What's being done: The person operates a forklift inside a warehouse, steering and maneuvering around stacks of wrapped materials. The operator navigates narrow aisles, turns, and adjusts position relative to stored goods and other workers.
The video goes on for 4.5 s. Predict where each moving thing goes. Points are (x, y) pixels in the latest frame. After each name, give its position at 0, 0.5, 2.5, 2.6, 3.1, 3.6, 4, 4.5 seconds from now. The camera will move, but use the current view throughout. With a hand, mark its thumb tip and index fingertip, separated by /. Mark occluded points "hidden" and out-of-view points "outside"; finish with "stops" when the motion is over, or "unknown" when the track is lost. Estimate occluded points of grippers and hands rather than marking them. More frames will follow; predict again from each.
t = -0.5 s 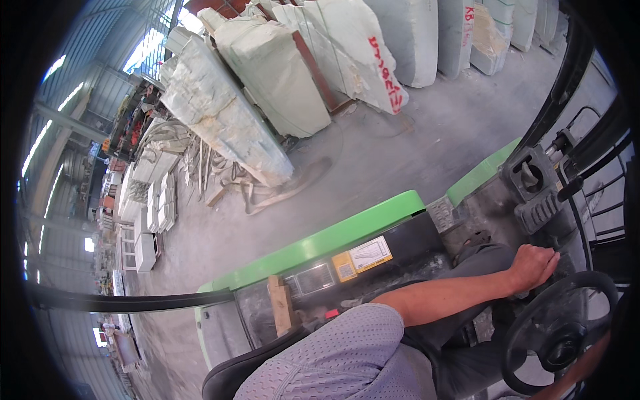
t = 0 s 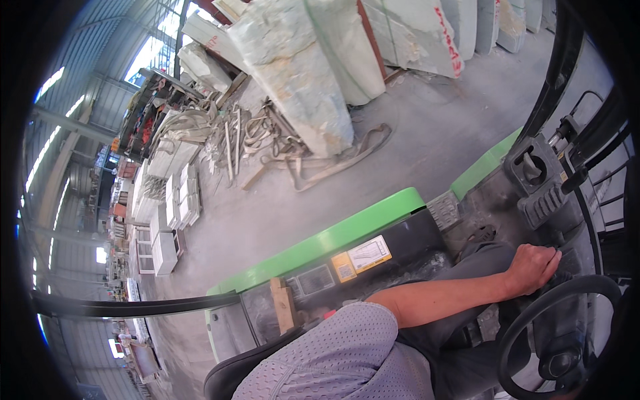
black steering wheel: hidden outside (144, 367) (144, 367) (133, 358) (131, 351) (126, 342) (127, 344)
left hand: (556, 255)/(546, 264) (290, 358)/(292, 357) (134, 348)/(136, 349) (133, 348)/(134, 348) (126, 344)/(128, 344) (122, 337)/(124, 338) (120, 331)/(122, 332) (121, 331)/(122, 331)

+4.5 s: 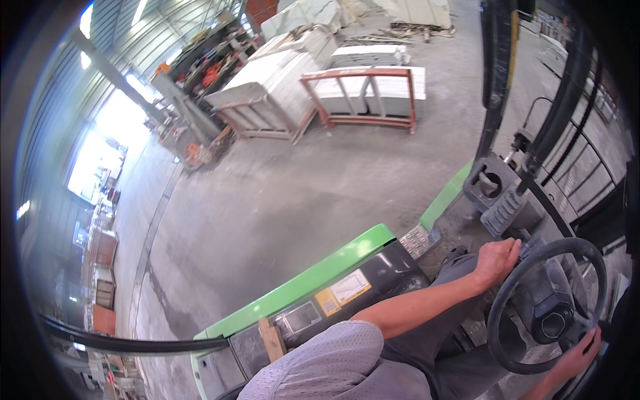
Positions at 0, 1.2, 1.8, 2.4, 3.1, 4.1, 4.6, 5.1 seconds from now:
black steering wheel: (549, 310) (520, 265) (520, 265) (274, 265) (206, 286) (191, 292) (195, 297) (203, 288)
left hand: (516, 244)/(508, 253) (494, 207)/(501, 211) (393, 181)/(403, 185) (220, 215)/(228, 216) (163, 256)/(169, 256) (181, 300)/(182, 302) (185, 306)/(185, 308) (194, 298)/(194, 300)
right hand: (593, 329)/(596, 324) (510, 376)/(521, 375) (383, 335)/(396, 354) (159, 283)/(158, 286) (147, 294)/(146, 295) (130, 294)/(131, 294) (141, 279)/(141, 281) (130, 285)/(131, 285)

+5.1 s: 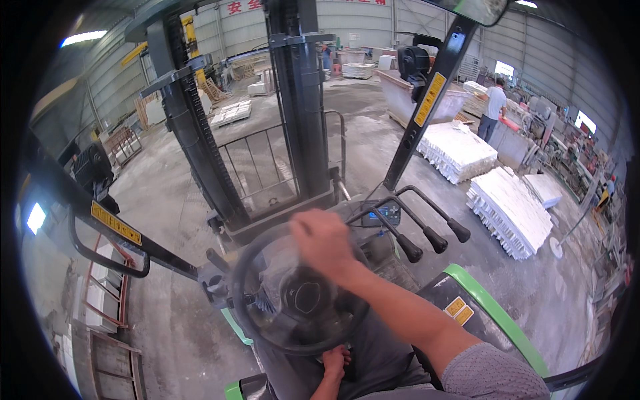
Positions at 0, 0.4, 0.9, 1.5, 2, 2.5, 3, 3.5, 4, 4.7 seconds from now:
black steering wheel: (302, 292) (292, 277) (281, 264) (291, 246) (285, 240) (282, 243) (285, 241) (279, 248) (279, 254) (317, 253)
left hand: (339, 346)/(345, 348) (328, 323)/(332, 328) (309, 308)/(315, 315) (313, 295)/(318, 301) (308, 292)/(311, 295) (307, 297)/(311, 298) (308, 295)/(312, 299) (309, 301)/(314, 305) (321, 309)/(321, 313) (332, 313)/(336, 316)
right hand: (297, 227)/(298, 225) (310, 293)/(311, 290) (288, 266)/(287, 263) (309, 194)/(309, 192) (283, 173)/(285, 171) (282, 180)/(284, 178) (294, 194)/(296, 193) (318, 248)/(319, 247) (315, 308)/(317, 306) (378, 291)/(379, 290)

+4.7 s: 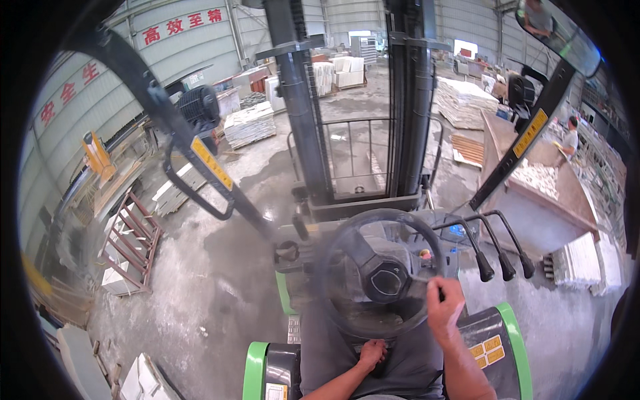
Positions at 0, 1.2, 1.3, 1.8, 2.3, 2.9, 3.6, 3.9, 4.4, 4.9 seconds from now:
black steering wheel: (382, 275) (352, 277) (354, 266) (357, 238) (352, 211) (353, 187) (348, 167) (348, 162) (361, 169) (364, 173)
left hand: (381, 339)/(385, 344) (367, 324)/(367, 331) (365, 319)/(366, 326) (365, 298)/(365, 305) (361, 279)/(362, 285) (362, 253)/(363, 259) (370, 229)/(371, 235) (373, 224)/(374, 229) (369, 226)/(367, 231) (381, 239)/(384, 244)
right hand: (429, 280)/(430, 280) (331, 315)/(330, 313) (349, 309)/(349, 306) (392, 244)/(392, 243) (379, 217)/(380, 215) (369, 199)/(369, 197) (332, 182)/(332, 180) (331, 172)/(331, 171) (335, 174)/(337, 173) (341, 181)/(342, 181)

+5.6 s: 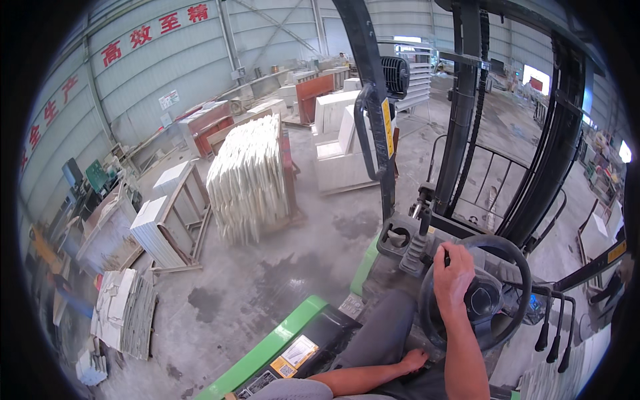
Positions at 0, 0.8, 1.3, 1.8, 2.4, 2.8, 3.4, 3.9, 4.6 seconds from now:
black steering wheel: (477, 294) (416, 273) (429, 226) (439, 198) (454, 163) (471, 151) (480, 138) (483, 125) (486, 115)
left hand: (428, 353)/(425, 360) (397, 333)/(394, 339) (409, 289)/(406, 294) (419, 254)/(418, 259) (441, 216)/(440, 222) (459, 201)/(458, 206) (474, 177)/(474, 181) (479, 162)/(479, 166) (484, 149)/(484, 152)
right hand: (442, 249)/(445, 247) (380, 264)/(381, 264) (414, 252)/(414, 249) (444, 216)/(445, 215) (460, 175)/(460, 174) (479, 160)/(479, 159) (494, 131)/(495, 132) (489, 115)/(489, 116) (483, 107)/(483, 107)

